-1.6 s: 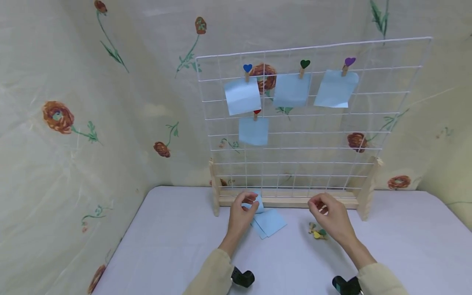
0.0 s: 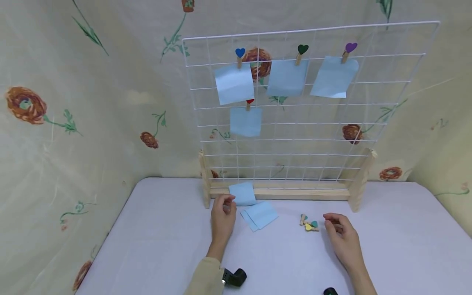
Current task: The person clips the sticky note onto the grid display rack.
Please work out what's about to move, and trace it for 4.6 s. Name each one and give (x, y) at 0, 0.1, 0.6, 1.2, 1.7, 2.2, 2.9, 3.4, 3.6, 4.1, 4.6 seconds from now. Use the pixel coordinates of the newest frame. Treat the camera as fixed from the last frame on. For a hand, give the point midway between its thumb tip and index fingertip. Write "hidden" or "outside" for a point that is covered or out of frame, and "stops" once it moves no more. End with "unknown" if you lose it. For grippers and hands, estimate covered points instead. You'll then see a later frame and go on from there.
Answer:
light blue sticky note: (243, 193) (243, 193) (243, 193) (243, 194) (244, 194) (245, 193) (247, 193) (250, 195) (250, 200) stops
right hand: (328, 212) (329, 213) (329, 213) (329, 213) (327, 213) (327, 214) (327, 215) (324, 215) (321, 215) (318, 218) (319, 219)

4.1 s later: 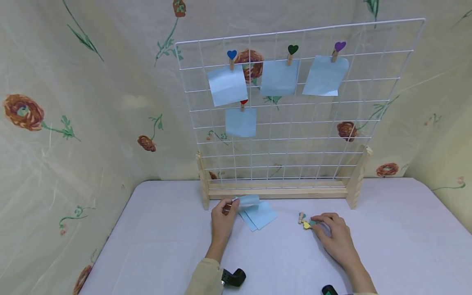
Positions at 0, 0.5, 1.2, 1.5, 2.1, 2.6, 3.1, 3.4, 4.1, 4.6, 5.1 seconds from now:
light blue sticky note: (248, 201) (249, 201) (251, 203) (251, 203) (253, 203) (256, 199) (260, 188) (262, 184) (265, 175) (269, 168) (274, 163)
teal heart clothespin: (311, 222) (311, 221) (314, 221) (314, 221) (318, 220) (319, 221) (321, 222) (320, 222) (315, 221) (315, 220) (314, 213)
left hand: (247, 197) (248, 198) (250, 199) (249, 199) (253, 196) (255, 185) (257, 178) (259, 175) (262, 165) (265, 158) (268, 152)
right hand: (316, 216) (317, 217) (320, 213) (321, 212) (325, 210) (327, 210) (326, 212) (323, 212) (316, 214) (317, 214) (319, 206)

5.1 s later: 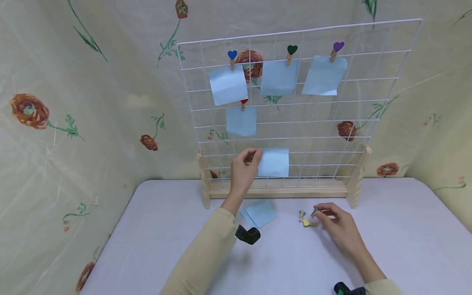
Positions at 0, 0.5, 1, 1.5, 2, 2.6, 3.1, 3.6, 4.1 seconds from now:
light blue sticky note: (274, 162) (277, 159) (279, 154) (281, 151) (282, 148) (282, 145) (281, 144) (280, 144) (282, 140)
teal heart clothespin: (314, 212) (313, 194) (313, 181) (310, 172) (307, 163) (305, 151) (303, 141) (299, 135) (296, 131)
left hand: (269, 151) (271, 148) (274, 144) (275, 141) (275, 139) (274, 137) (275, 135) stops
right hand: (319, 205) (317, 189) (318, 178) (316, 170) (314, 162) (311, 151) (310, 142) (304, 135) (302, 131)

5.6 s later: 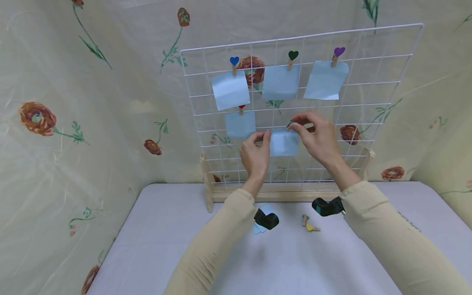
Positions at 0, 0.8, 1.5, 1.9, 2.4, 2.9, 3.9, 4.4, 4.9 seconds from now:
light blue sticky note: (284, 143) (286, 141) (286, 135) (285, 133) (287, 129) stops
teal heart clothespin: (290, 125) (289, 120) (288, 114) (288, 113) (287, 109) (286, 108) stops
left hand: (275, 133) (277, 132) (277, 125) (277, 122) (277, 119) stops
right hand: (296, 124) (295, 119) (295, 114) (294, 113) (294, 109) (292, 107) (288, 106) (288, 107) (292, 106)

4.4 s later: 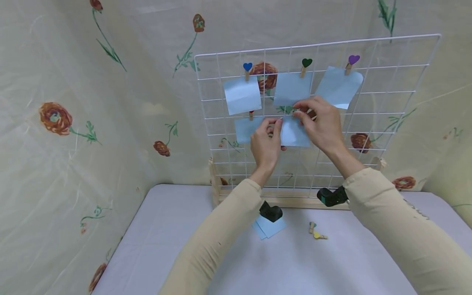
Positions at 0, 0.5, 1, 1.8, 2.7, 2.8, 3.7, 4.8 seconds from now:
left hand: (287, 122) (289, 122) (289, 127) (286, 145) (287, 172) (286, 176) (286, 204) (278, 217)
right hand: (299, 112) (303, 112) (308, 119) (307, 166) (314, 191) (313, 193) (316, 204) (333, 217)

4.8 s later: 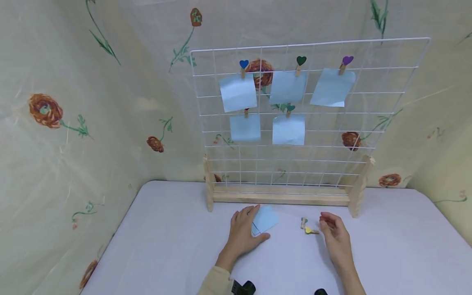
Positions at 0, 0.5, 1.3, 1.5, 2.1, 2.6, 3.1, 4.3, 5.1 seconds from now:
light blue sticky note: (265, 218) (265, 218) (265, 217) (265, 216) (264, 216) (263, 216) (259, 213) (263, 232) (256, 230)
light blue sticky note: (256, 229) (256, 229) (256, 229) (259, 224) (265, 225) (267, 226) (275, 234) stops
left hand: (271, 214) (270, 214) (269, 213) (268, 212) (266, 214) (263, 208) (253, 204) (266, 211) (259, 205)
right hand: (325, 213) (321, 214) (320, 215) (320, 215) (320, 215) (318, 217) (317, 218) (312, 226) (311, 223)

